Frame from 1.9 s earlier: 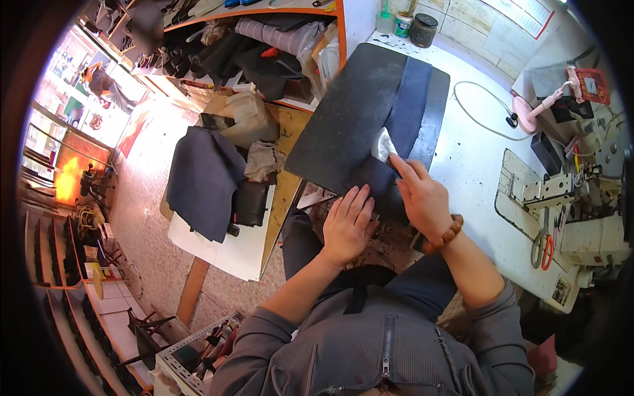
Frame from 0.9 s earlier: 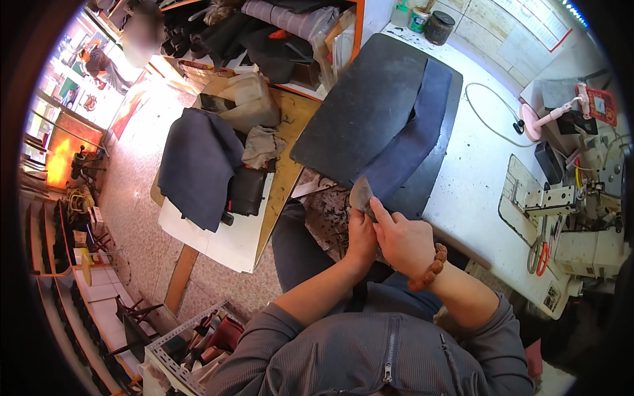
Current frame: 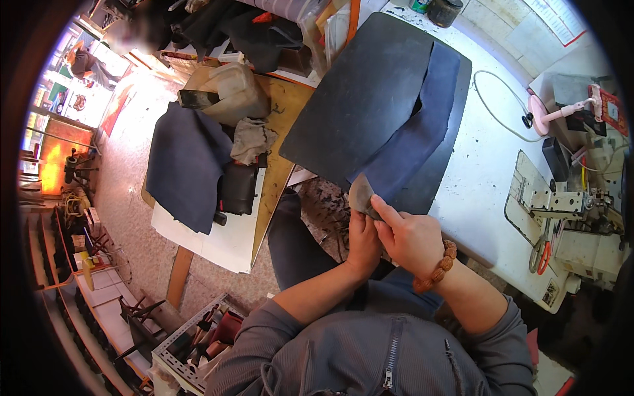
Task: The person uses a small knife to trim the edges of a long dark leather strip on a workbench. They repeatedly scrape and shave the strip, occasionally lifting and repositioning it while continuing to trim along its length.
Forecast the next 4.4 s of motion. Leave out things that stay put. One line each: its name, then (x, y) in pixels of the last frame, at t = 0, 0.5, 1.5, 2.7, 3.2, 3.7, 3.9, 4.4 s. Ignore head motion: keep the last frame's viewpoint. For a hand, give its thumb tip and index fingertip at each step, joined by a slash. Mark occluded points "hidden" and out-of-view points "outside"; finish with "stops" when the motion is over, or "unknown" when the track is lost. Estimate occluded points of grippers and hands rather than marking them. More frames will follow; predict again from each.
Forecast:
small wide-bladed knife: (365, 200) (363, 189) (421, 45) (518, 174) (506, 215) (479, 170) (467, 150) (471, 141)
long dark blue leather strip: (423, 133) (425, 120) stops
stained translucent plastic jug: (236, 94) (236, 94) (243, 91) outside (436, 1) (432, 7) (427, 4) (427, 4)
left hand: (373, 205)/(372, 187) (367, 196)/(368, 180) (231, 68)/(230, 78) unknown
right hand: (379, 224)/(376, 199) (380, 214)/(376, 189) (429, 56)/(433, 54) (508, 173)/(498, 175) (498, 215)/(487, 217) (467, 173)/(456, 164) (454, 155)/(444, 149) (456, 145)/(449, 148)

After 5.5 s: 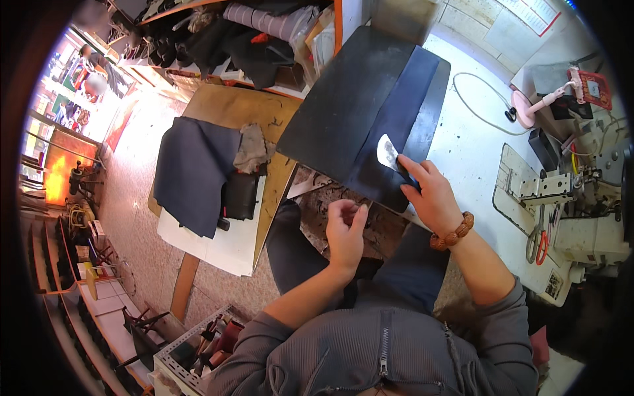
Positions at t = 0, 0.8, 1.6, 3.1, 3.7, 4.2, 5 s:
small wide-bladed knife: (392, 157) (352, 186) (350, 187) (348, 188) (350, 192) (347, 189) (345, 181)
left hand: (364, 204)/(357, 201) (354, 189)/(354, 189) (359, 191)/(355, 179) (358, 194)/(357, 183) (361, 198)/(359, 182) (364, 200)/(357, 182) (361, 195)/(361, 187)
right hand: (405, 187)/(402, 159) (365, 212)/(362, 187) (362, 208)/(361, 184) (364, 209)/(357, 187) (367, 217)/(360, 191) (362, 214)/(356, 189) (357, 202)/(355, 179)

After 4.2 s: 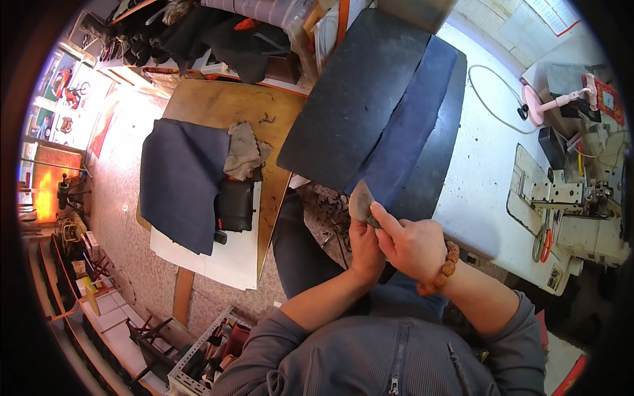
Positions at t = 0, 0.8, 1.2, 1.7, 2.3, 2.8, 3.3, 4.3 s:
small wide-bladed knife: (364, 207) (361, 198) (368, 194) (372, 205) (369, 138) (369, 209) (374, 157) (405, 169)
left hand: (380, 213)/(369, 191) (377, 209)/(376, 199) (375, 203)/(379, 202) (377, 208)/(375, 193) (376, 209)/(379, 213) (381, 215)/(379, 200) (376, 207)/(379, 206) (358, 204)/(363, 192)
right hand: (382, 234)/(375, 207) (375, 220)/(372, 195) (382, 218)/(382, 194) (384, 232)/(382, 205) (382, 164)/(382, 146) (383, 237)/(381, 210) (387, 183)/(388, 167) (411, 192)/(415, 170)

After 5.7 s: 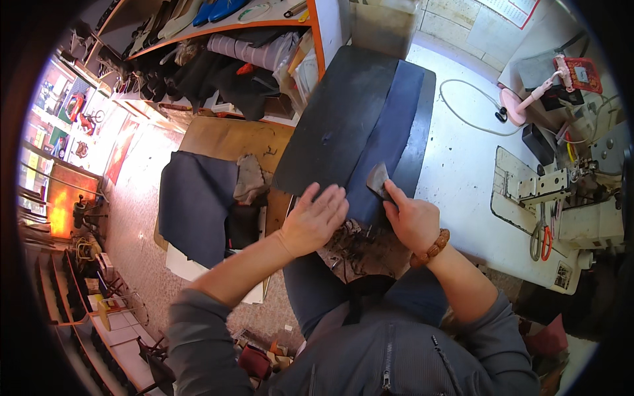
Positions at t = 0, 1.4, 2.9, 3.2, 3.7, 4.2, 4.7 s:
small wide-bladed knife: (379, 182) (362, 215) (364, 203) (364, 199) (372, 153) (366, 195) (368, 184)
left hand: (331, 220)/(339, 203) (368, 229)/(362, 209) (368, 224)/(365, 211) stops
right hand: (388, 204)/(389, 183) (375, 239)/(372, 216) (377, 225)/(376, 204) (377, 219)/(376, 199) (380, 170)/(380, 153) (378, 217)/(377, 196) (379, 206)/(379, 187)

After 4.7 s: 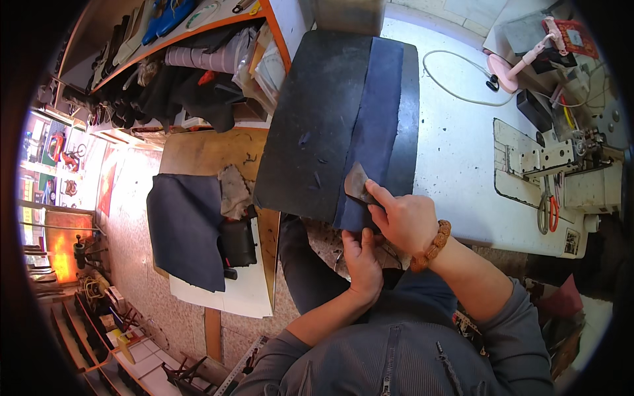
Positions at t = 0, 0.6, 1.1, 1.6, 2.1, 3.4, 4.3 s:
small wide-bladed knife: (359, 185) (363, 123) (359, 209) (352, 155) (354, 216) (353, 168) (340, 217)
right hand: (375, 208)/(371, 186) (372, 140)/(372, 123) (377, 230)/(372, 207) (366, 174)/(366, 160) (371, 239)/(367, 214) (369, 188)/(367, 167) (359, 235)/(352, 213)

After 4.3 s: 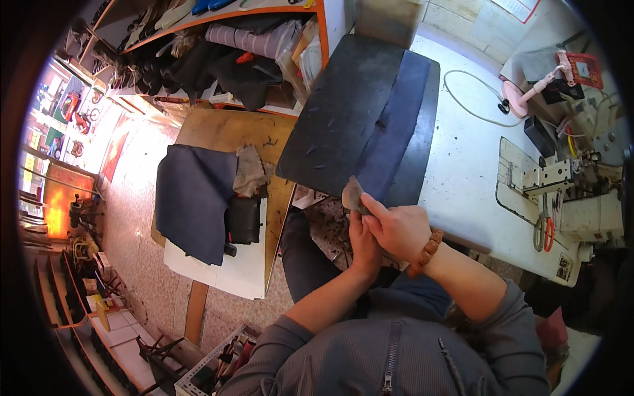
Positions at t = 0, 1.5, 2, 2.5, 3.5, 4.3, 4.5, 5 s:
small wide-bladed knife: (355, 198) (390, 172) (391, 173) (388, 202) (392, 178) (386, 126) (393, 170) (389, 201)
left hand: (368, 210)/(370, 203) (365, 186)/(361, 164) (358, 186)/(362, 163) (389, 222)/(391, 218) (392, 232)/(392, 228) (394, 229)/(393, 233) (394, 224)/(395, 223) (393, 226)/(395, 221)
right hand: (370, 218)/(366, 196) (400, 195)/(400, 174) (401, 196)/(400, 174) (400, 224)/(398, 202) (405, 199)/(402, 178) (395, 144)/(393, 126) (406, 191)/(404, 168) (404, 222)/(402, 201)

